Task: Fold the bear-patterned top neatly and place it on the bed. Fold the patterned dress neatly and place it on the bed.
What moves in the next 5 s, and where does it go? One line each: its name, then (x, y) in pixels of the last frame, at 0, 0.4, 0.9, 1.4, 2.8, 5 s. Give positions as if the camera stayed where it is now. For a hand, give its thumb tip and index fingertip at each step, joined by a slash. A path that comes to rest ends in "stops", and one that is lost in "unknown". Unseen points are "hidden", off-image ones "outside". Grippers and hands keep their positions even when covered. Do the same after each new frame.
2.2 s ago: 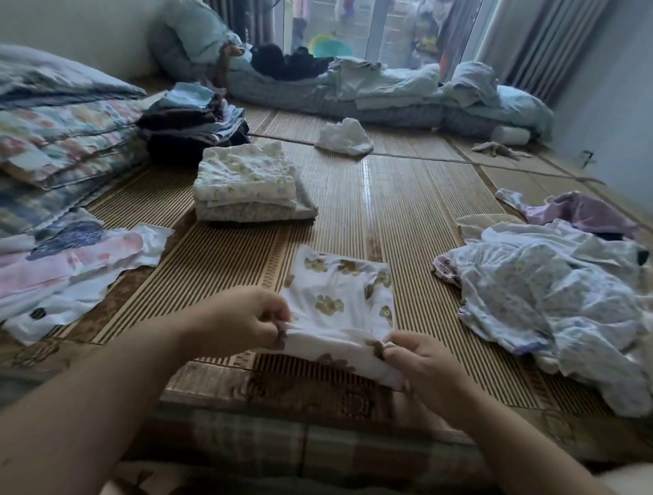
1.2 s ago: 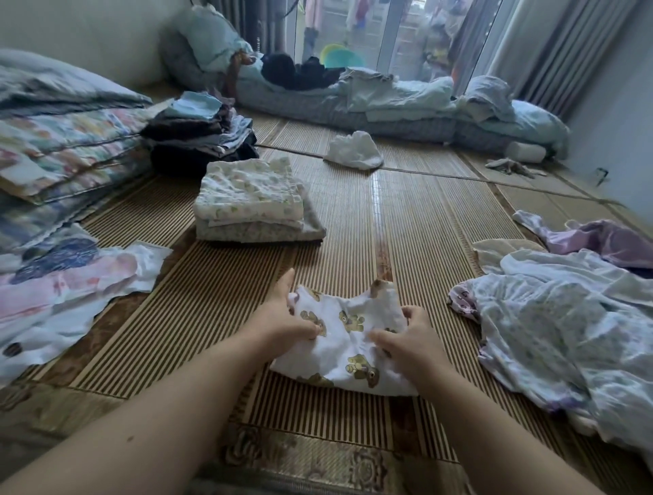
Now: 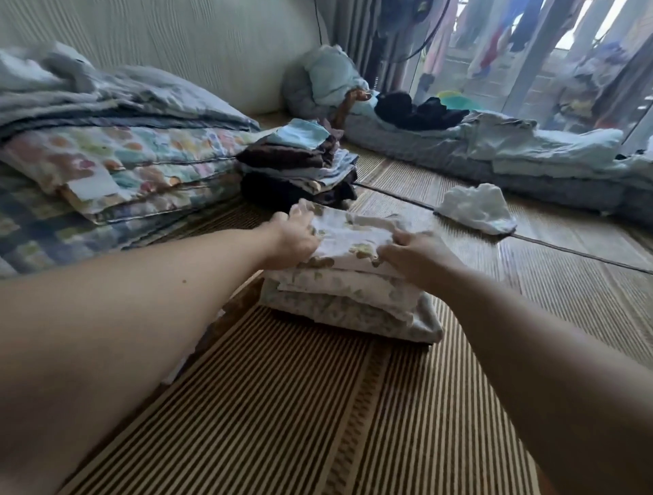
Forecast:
left hand: (318, 232)/(305, 216) (425, 311)/(417, 235) unknown
right hand: (380, 248)/(381, 236) (425, 308)/(458, 240) unknown

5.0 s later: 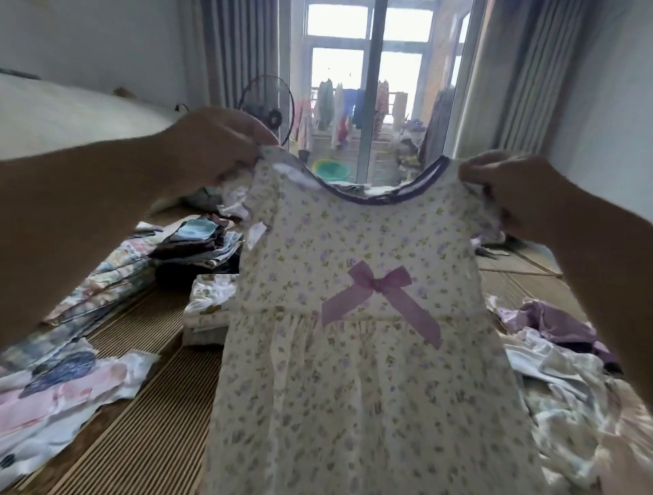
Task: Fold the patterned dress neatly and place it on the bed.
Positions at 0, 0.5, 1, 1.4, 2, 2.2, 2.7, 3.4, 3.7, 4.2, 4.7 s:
floral dress with purple bow: (362, 342) (330, 390) (327, 415) (336, 425) (337, 429) (343, 430) (340, 408) (337, 432) (334, 434) (336, 459) (337, 434)
left hand: (252, 165)/(272, 151) (284, 284)/(295, 281) (257, 451)/(270, 452) (300, 410)/(311, 372) outside/(344, 443) (332, 485)/(328, 418) (287, 471)/(309, 452) (284, 407)/(284, 377) outside/(316, 442) (266, 433)/(268, 442) (289, 404)/(267, 379)
right hand: (453, 179)/(457, 179) (388, 293)/(388, 296) (408, 468)/(405, 469) (326, 388)/(360, 372) (332, 399)/(319, 358) (338, 426)/(336, 382) (364, 486)/(350, 460) (355, 404)/(376, 377) outside/(354, 436) (389, 454)/(383, 452) (348, 425)/(364, 428)

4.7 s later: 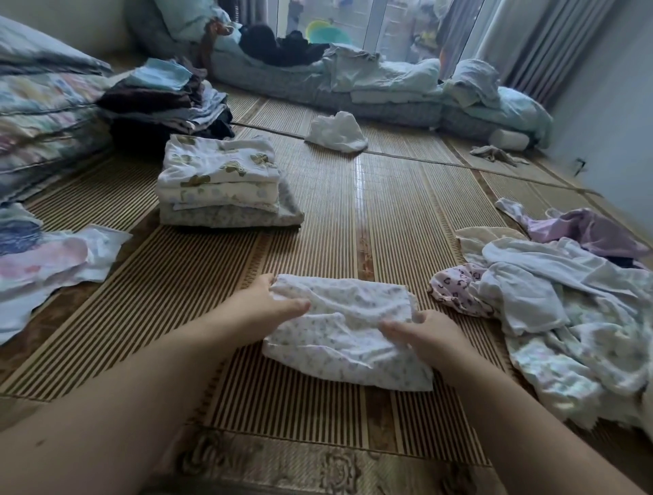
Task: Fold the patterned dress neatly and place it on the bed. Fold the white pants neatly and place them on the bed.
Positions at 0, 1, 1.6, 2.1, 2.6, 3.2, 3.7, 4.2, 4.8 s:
floral dress with purple bow: (347, 330) (237, 116) (229, 154) (223, 156) stops
white pants: (541, 278) (541, 278) (541, 278) (541, 278) (541, 278) (558, 276) (478, 299) (372, 285) (427, 339)
left hand: (308, 301)/(274, 271) (190, 114)/(175, 59) (213, 159)/(190, 117) (442, 306)/(446, 245) (558, 370)/(563, 319) (538, 279)/(537, 295) (595, 150)/(648, 153) (504, 38)/(645, 8) (639, 173)/(643, 138)
right hand: (375, 327)/(388, 329) (270, 127)/(268, 84) (253, 154)/(274, 120) (468, 285)/(492, 228) (584, 371)/(592, 334) (593, 334)/(597, 309) (556, 325)/(551, 340) (414, 300)/(419, 302) outside

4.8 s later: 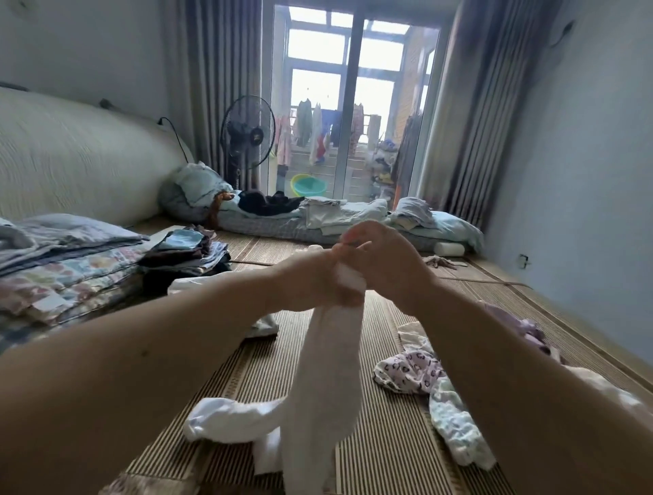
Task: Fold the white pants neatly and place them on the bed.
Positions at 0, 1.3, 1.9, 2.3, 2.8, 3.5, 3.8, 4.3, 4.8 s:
white pants: (321, 383) (351, 270) (369, 250) (410, 245) (387, 274) (374, 292) (393, 287) (349, 251) (335, 314)
left hand: (361, 297)/(355, 287) (383, 114)/(368, 121) (380, 103)/(406, 97) (408, 119)/(410, 141) (366, 180)/(358, 192) (386, 184)/(368, 166) (374, 191)/(367, 191) (352, 141)/(350, 148) (328, 327)/(320, 327)
right hand: (330, 245)/(337, 242) (379, 110)/(399, 122) (412, 125)/(410, 91) (432, 109)/(437, 105) (452, 156)/(441, 160) (398, 170)/(387, 163) (396, 172)/(390, 156) (394, 145)/(388, 142) (354, 330)/(349, 329)

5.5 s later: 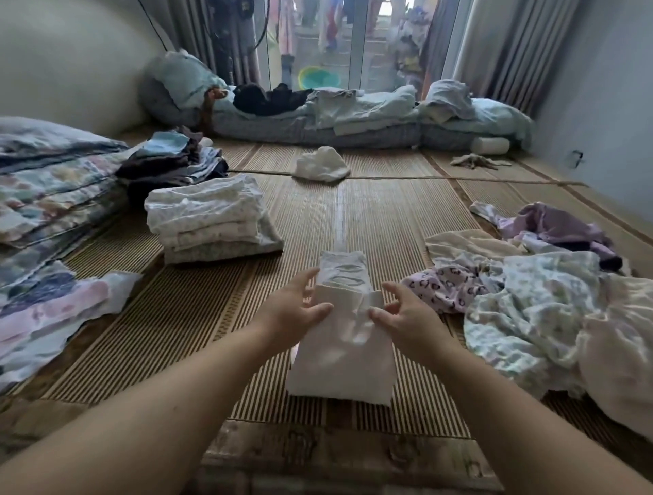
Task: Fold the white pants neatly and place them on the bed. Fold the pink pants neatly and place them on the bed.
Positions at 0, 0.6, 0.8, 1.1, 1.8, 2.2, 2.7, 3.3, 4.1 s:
white pants: (342, 337) (336, 333) (334, 353) (330, 316) (327, 329) (331, 341) (269, 221) (203, 194) (209, 198)
left hand: (333, 305)/(328, 270) (306, 376)/(307, 382) (300, 360)/(306, 374) (307, 270)/(312, 279) (307, 321)/(296, 286) (321, 342)/(301, 299) (249, 237)/(262, 206) (198, 203)/(185, 188) (384, 300)/(384, 241)
right hand: (366, 309)/(373, 285) (372, 378)/(380, 398) (380, 358)/(390, 377) (356, 266)/(353, 281) (331, 342)/(353, 341) (338, 332)/(351, 327) (299, 230)/(300, 179) (209, 202)/(239, 186) (383, 303)/(393, 243)

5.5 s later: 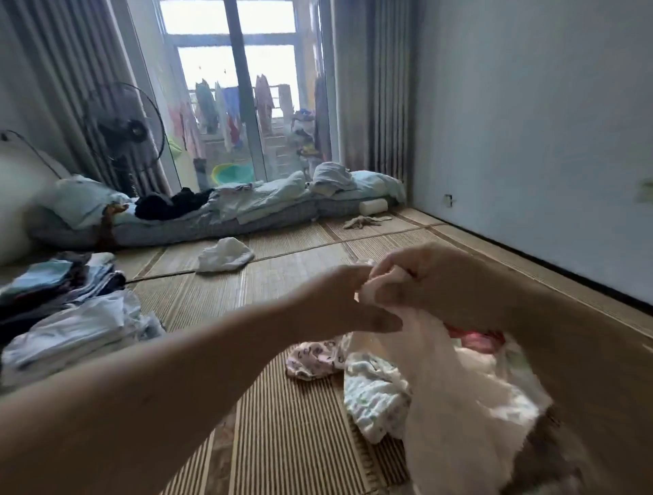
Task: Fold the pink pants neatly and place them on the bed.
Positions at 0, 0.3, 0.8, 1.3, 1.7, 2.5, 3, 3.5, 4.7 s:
pale pink pants: (454, 393) (217, 350) (58, 309) outside (60, 405) (162, 298) (154, 469) (170, 421) (71, 321)
left hand: (397, 327)/(397, 302) (211, 265)/(179, 254) outside (81, 183)/(100, 233) (41, 279)/(94, 221) (152, 287)/(142, 295) outside (136, 392)/(138, 395) (48, 328)/(57, 294)
right hand: (368, 294)/(371, 294) (257, 167)/(256, 170) (180, 142)/(172, 142) (33, 175)/(55, 224) (113, 247)/(79, 219) (216, 270)/(210, 269) (208, 481)/(228, 490) (220, 365)/(227, 365) (129, 302)/(127, 278)

